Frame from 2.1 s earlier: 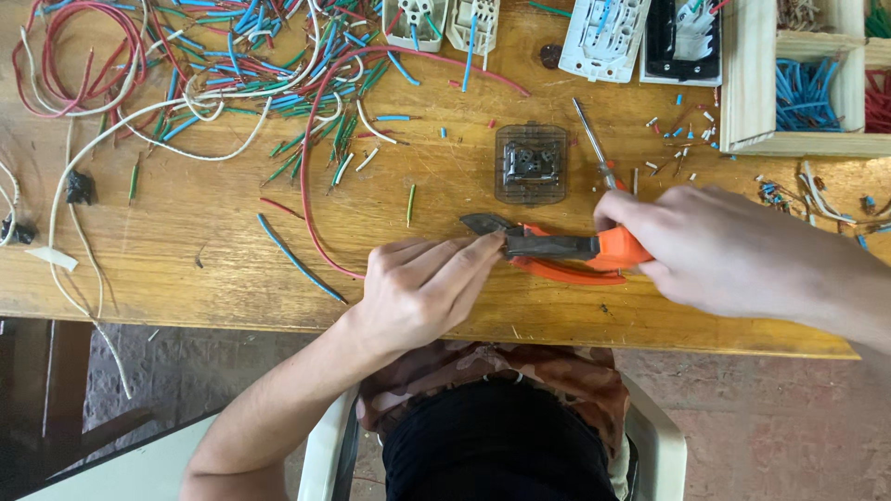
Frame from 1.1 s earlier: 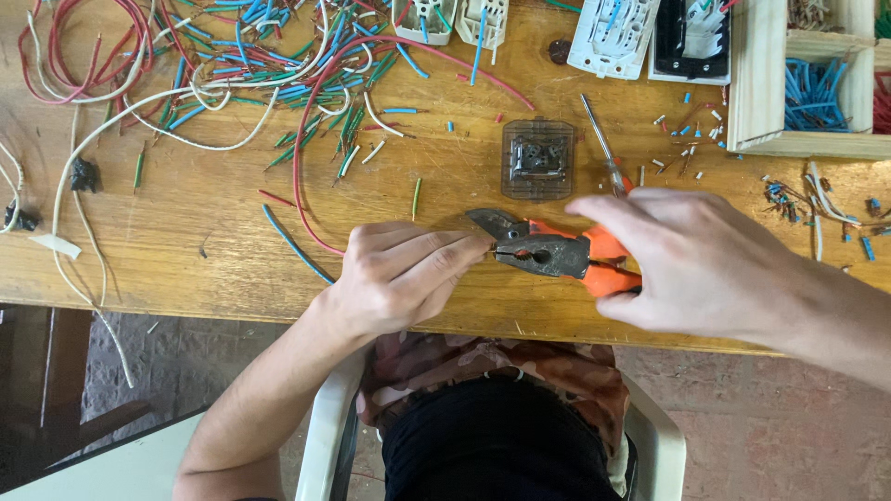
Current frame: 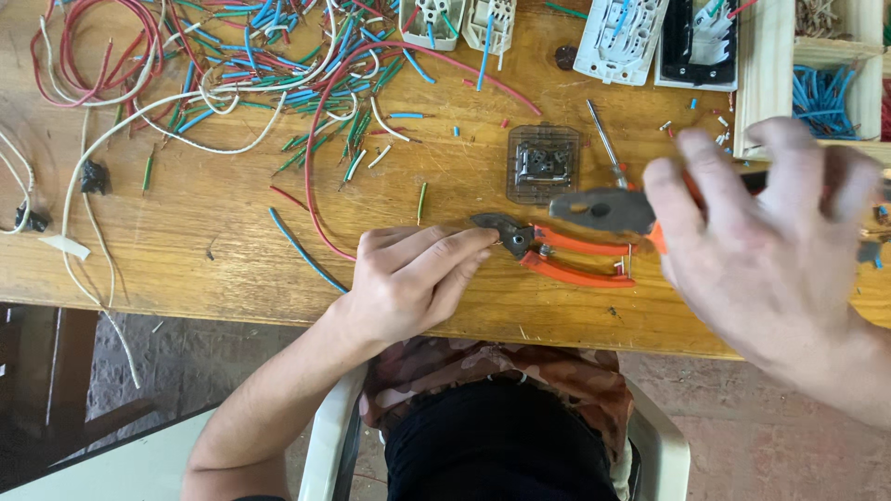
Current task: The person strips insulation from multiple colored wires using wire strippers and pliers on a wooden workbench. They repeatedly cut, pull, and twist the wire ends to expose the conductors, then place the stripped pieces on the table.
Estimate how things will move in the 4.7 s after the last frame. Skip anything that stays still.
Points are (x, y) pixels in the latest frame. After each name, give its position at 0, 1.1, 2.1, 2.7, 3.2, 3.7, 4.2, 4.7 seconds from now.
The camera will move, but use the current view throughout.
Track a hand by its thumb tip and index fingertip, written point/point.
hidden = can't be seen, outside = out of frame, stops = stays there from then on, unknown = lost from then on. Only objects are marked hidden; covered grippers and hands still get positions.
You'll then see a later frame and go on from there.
combination pliers with orange and grey handles: (651, 216) (609, 223) (607, 227) (599, 235) (606, 217) (595, 226) (592, 239) (589, 229)
left hand: (480, 250)/(490, 235) (494, 261)/(495, 246) (490, 262)/(497, 262) (486, 255)/(488, 243) (491, 262)/(496, 254) (489, 259)/(494, 270) (490, 255)/(489, 244) (491, 267)/(489, 297)
right hand: (709, 171)/(672, 163) (646, 159)/(619, 175) (650, 168)/(609, 174) (625, 200)/(611, 207) (631, 177)/(596, 171) (627, 165)/(608, 179) (635, 238)/(577, 211) (617, 169)/(595, 182)

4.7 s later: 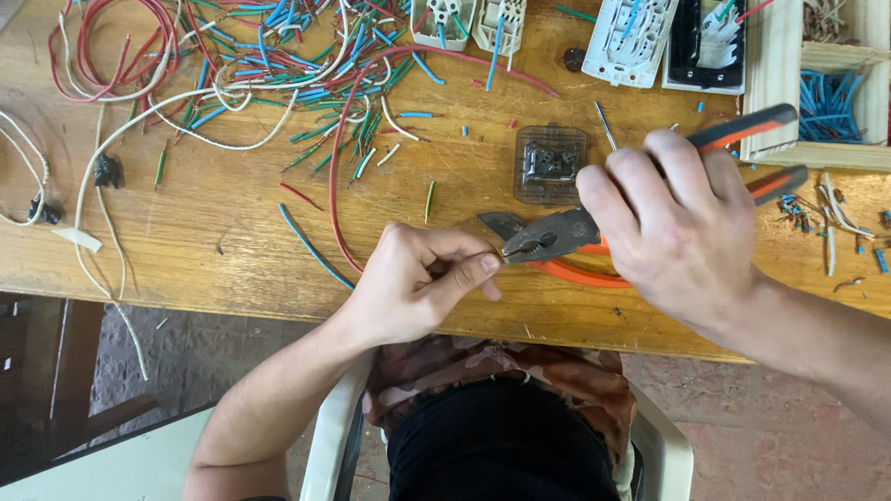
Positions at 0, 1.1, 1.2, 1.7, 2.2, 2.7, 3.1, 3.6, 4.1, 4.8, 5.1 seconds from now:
combination pliers with orange and grey handles: (596, 227) (597, 228) (596, 228) (592, 231) (591, 228) (609, 230) (594, 233) (591, 232) (600, 245) (595, 248) (615, 244)
left hand: (498, 263)/(495, 293) (494, 263)/(498, 259) (491, 262)/(499, 269) (496, 274)/(495, 302) (494, 258)/(495, 281) (495, 266)/(499, 257) (494, 268)/(496, 287) (488, 263)/(489, 254) (483, 260)/(497, 247) (489, 255)/(493, 248) (501, 258)/(506, 246)
right hand: (624, 168)/(602, 181) (617, 170)/(600, 182) (621, 169)/(599, 181) (615, 165)/(599, 184) (610, 173)/(595, 184) (638, 225)/(593, 193) (608, 178)/(596, 186) (608, 192)/(593, 197) (635, 242)/(606, 231) (626, 253)/(596, 235) (650, 254)/(626, 230)

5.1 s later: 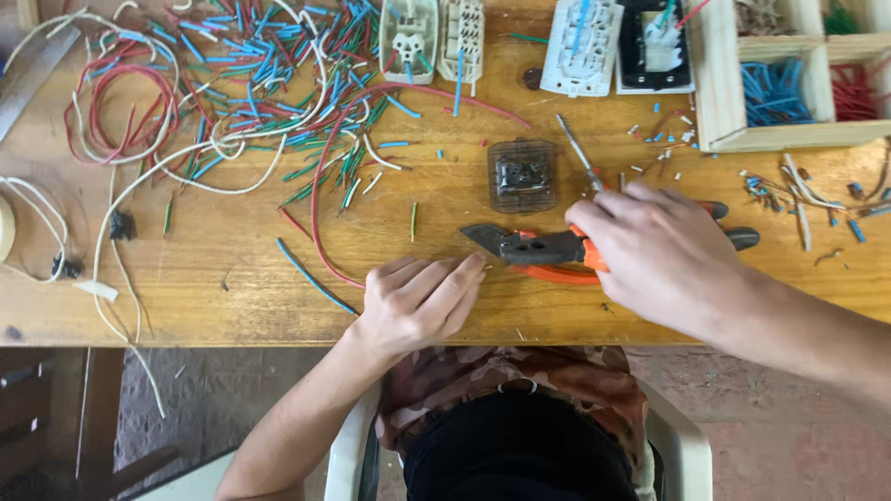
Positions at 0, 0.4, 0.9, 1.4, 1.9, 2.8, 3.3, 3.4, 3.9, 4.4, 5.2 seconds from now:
combination pliers with orange and grey handles: (586, 248) (700, 196) stops
long red wire: (316, 184) (317, 170) (320, 171) (318, 179) (319, 181) (295, 178) (281, 187) (277, 186) (221, 207) (158, 216) (141, 178)
short blue wire: (310, 280) (310, 280) (310, 280) (310, 280) (310, 280) (310, 280) (310, 280) (310, 280) (310, 280) (310, 280) (326, 254)
left hand: (475, 271)/(478, 260) (492, 279)/(490, 277) (484, 258)/(489, 250) (477, 264)/(476, 262) (485, 270)/(485, 263) (429, 273)/(453, 260) (423, 280)/(447, 267) (425, 290)/(445, 276) (364, 287)/(386, 266) (266, 255)/(277, 243) (294, 257)/(292, 246)
right hand: (619, 253)/(594, 233) (675, 214)/(720, 188) (682, 221)/(724, 181) (511, 263)/(496, 261) (500, 262)/(493, 265) (497, 251)/(490, 255) (461, 264)/(458, 268) (464, 267)/(457, 277) (435, 211)/(431, 220) (357, 282)/(362, 275) (358, 255)/(378, 253)

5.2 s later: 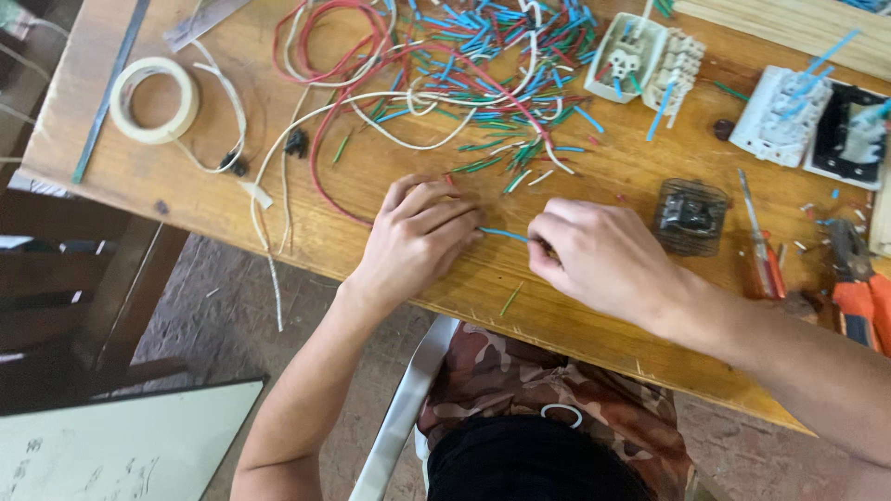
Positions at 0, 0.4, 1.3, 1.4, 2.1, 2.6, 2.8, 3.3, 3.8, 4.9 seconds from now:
combination pliers with orange and grey handles: (863, 296) (863, 296) (863, 296) (863, 296) (863, 296) (860, 295) (859, 292) outside (863, 320) (888, 351)
short blue wire: (504, 234) (587, 241) (661, 333) (669, 340) (703, 346) outside outside outside (879, 278) (856, 322)
left hand: (483, 228)/(481, 216) (565, 234)/(567, 220) (635, 316)/(634, 319) (641, 325)/(641, 325) (674, 337)/(690, 329) (866, 300)/(862, 306) outside (880, 264)/(875, 292) (875, 276)/(868, 290) (836, 304)/(820, 315)
right hand: (534, 244)/(550, 248) (615, 249)/(610, 247) (674, 337)/(666, 341) (680, 347)/(674, 350) (692, 354)/(697, 342) (838, 344)/(890, 326) (850, 332)/(871, 332) (877, 355)/outside (850, 340)/outside outside

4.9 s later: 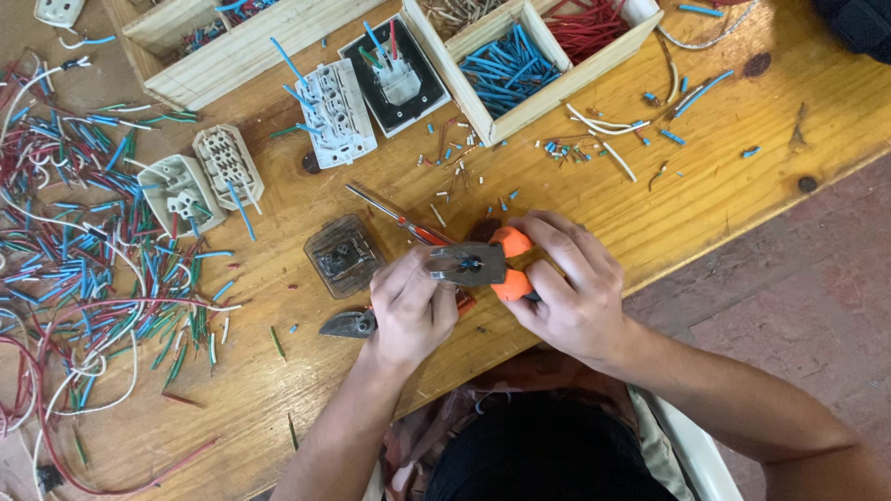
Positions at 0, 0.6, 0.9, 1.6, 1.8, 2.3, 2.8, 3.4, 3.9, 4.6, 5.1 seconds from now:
combination pliers with orange and grey handles: (507, 263) (527, 241) (508, 229) (496, 232) (497, 231) (506, 235) (501, 232) (504, 195) (507, 182) (475, 210) (474, 209)
orange-handled cutting shears: (369, 321) (369, 321) (369, 321) (369, 321) (369, 321) (369, 321) (369, 321) (369, 321) (369, 321) (369, 321) (390, 324)
short blue wire: (465, 266) (463, 235) (448, 226) (440, 226) (440, 224) (446, 228) (446, 223) (421, 211) (409, 209) (363, 245) (325, 270)
left hand: (446, 260)/(452, 272) (453, 247)/(465, 231) (443, 240)/(460, 236) (435, 235)/(456, 235) (434, 234)/(457, 234) (438, 234)/(462, 243) (438, 231)/(462, 244) (416, 223)/(443, 225) (404, 221)/(432, 221) (352, 257)/(377, 266) (319, 285)/(335, 278)
right hand: (498, 255)/(524, 271) (522, 262)/(535, 267) (518, 261)/(553, 262) (508, 247)/(510, 251) (509, 251)/(505, 245) (516, 262)/(526, 254) (509, 252)/(530, 250) (529, 219)/(529, 221) (527, 211)/(523, 207) (475, 233)/(477, 177) (418, 336)/(404, 295)

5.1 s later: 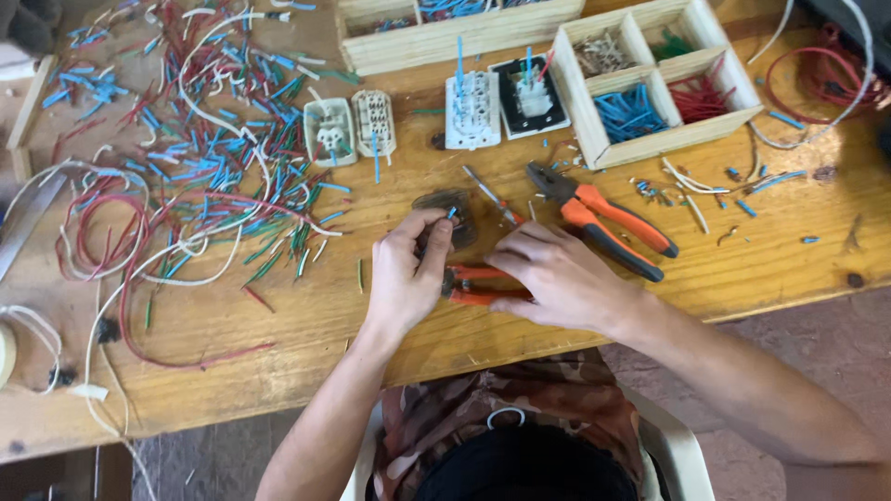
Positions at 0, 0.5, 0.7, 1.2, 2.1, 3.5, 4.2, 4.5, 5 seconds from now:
orange-handled cutting shears: (473, 285) (465, 285) (480, 267) (515, 266) (535, 258) (528, 263) (530, 267) (545, 272) (554, 261)
short blue wire: (451, 214) (433, 229) (433, 231) (459, 215) (487, 209) (484, 214) (489, 220) (495, 248) (501, 246)
left hand: (442, 224)/(455, 224) (427, 240)/(439, 241) (427, 245)/(438, 243) (451, 222)/(467, 221) (482, 216)/(489, 218) (474, 224)/(486, 223) (478, 232)/(486, 229) (484, 256)/(501, 261) (492, 255)/(503, 253)
right hand: (494, 303)/(493, 265) (492, 308)/(480, 266) (496, 306)/(494, 254) (516, 311)/(506, 229) (526, 272)/(529, 233) (526, 276)/(524, 248) (527, 269)/(517, 231) (537, 260)/(520, 235) (559, 240)/(528, 222)

